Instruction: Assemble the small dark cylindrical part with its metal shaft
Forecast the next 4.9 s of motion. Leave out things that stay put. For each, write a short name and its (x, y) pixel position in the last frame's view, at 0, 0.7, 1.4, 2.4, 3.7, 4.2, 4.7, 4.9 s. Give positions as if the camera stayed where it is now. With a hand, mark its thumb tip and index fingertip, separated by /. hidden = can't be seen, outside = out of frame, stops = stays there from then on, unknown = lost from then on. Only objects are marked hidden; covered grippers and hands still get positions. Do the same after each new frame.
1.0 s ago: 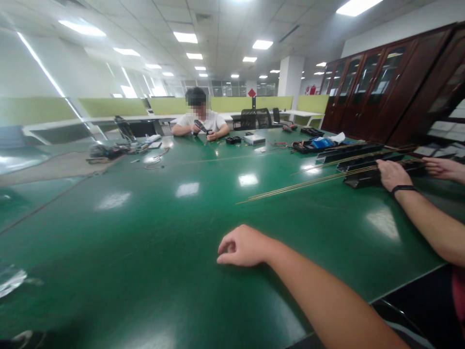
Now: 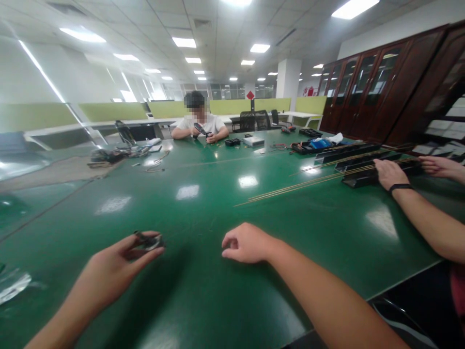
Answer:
small dark cylindrical part with metal shaft: (149, 242) (218, 241) stops
left hand: (167, 242)/(160, 235) (223, 243)/(227, 237) (219, 241)/(225, 233) (224, 243)/(229, 231) (221, 241)/(220, 233) (222, 242)/(220, 232) (222, 243)/(221, 234) (224, 243)/(223, 236)
right hand: (224, 257)/(223, 251) (233, 250)/(229, 247) (230, 250)/(227, 244) (223, 241)/(226, 242) (228, 237)/(228, 236) (228, 239)/(228, 236) (228, 240)/(228, 238) (228, 242)/(229, 240)

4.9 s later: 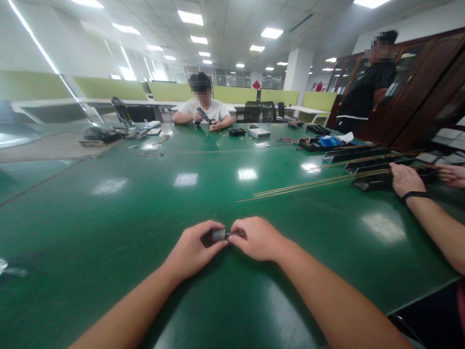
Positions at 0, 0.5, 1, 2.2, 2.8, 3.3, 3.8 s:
small dark cylindrical part with metal shaft: (221, 235) (222, 236) (222, 237) (217, 229) (144, 223) hidden hidden
left hand: (226, 241)/(226, 232) (227, 242)/(227, 234) (227, 243)/(227, 235) (222, 235)/(222, 224) (152, 230)/(150, 218) unknown
right hand: (230, 239)/(232, 237) (231, 241)/(231, 238) (231, 241)/(231, 239) (236, 231)/(238, 231) (234, 234)/(235, 233) (230, 242)/(231, 236) (225, 238)/(223, 233)

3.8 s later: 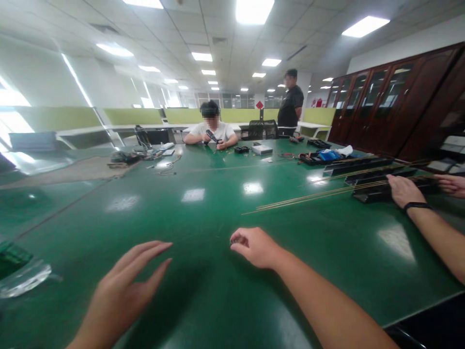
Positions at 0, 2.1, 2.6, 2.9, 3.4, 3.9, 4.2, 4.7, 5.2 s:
right hand: (232, 248)/(231, 244) (226, 264)/(226, 256) (226, 265)/(226, 256) (227, 264)/(226, 256) (240, 249)/(236, 241) (242, 250)/(238, 246) (238, 253)/(238, 246) (232, 252)/(239, 245) (228, 252)/(232, 242)

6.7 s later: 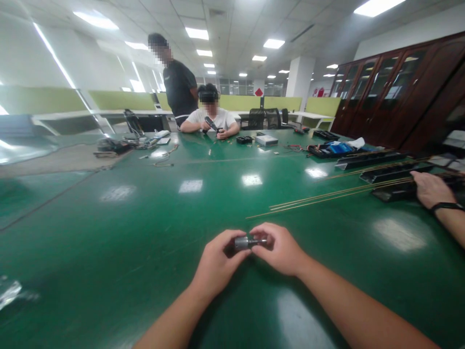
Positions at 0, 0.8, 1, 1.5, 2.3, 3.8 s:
small dark cylindrical part with metal shaft: (244, 242) (245, 243) (245, 243) (243, 242) (240, 240) (217, 226)
left hand: (247, 249)/(246, 238) (249, 250)/(246, 238) (249, 249)/(246, 238) (248, 248)/(245, 236) (246, 244)/(242, 232) (227, 228)/(214, 229)
right hand: (255, 249)/(250, 237) (254, 247)/(251, 243) (254, 247)/(251, 244) (253, 245)/(252, 244) (255, 241)/(253, 242) (253, 239)/(253, 242)

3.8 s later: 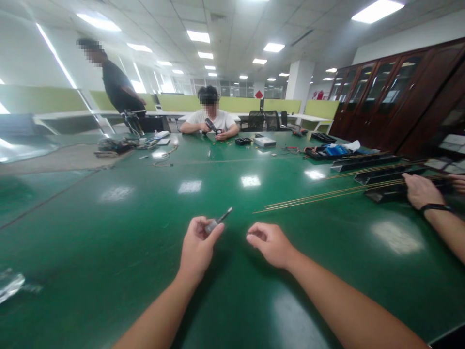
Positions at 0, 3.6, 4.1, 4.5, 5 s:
small dark cylindrical part with metal shaft: (214, 224) outside (141, 309) (199, 277) (243, 254)
right hand: (248, 237)/(248, 240) (244, 270)/(244, 267) (245, 274)/(243, 268) (244, 276)/(243, 269) (258, 263)/(253, 259)

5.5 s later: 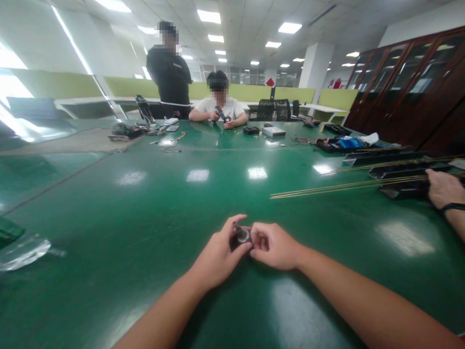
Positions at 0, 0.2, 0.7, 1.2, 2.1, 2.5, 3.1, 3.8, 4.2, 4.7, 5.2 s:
small dark cylindrical part with metal shaft: (243, 235) (242, 234) (238, 232) (239, 236) (240, 236) (239, 237) (239, 236) (238, 236) (235, 234) (235, 234) (215, 217)
left hand: (248, 243)/(248, 219) (249, 242)/(246, 216) (241, 238)/(240, 227) (244, 242)/(246, 230) (243, 241)/(242, 233) (241, 241)/(242, 233) (243, 241)/(242, 233) (240, 241)/(241, 233) (238, 239)/(239, 232) (236, 238)/(238, 231) (223, 222)/(215, 213)
right hand: (255, 256)/(256, 248) (254, 257)/(255, 248) (254, 248)/(252, 242) (255, 245)/(249, 237) (251, 243)/(246, 237) (250, 242)/(247, 238) (251, 243)/(249, 239) (251, 243)/(252, 239) (252, 241)/(253, 238) (252, 240)/(253, 238) (254, 229)/(257, 228)

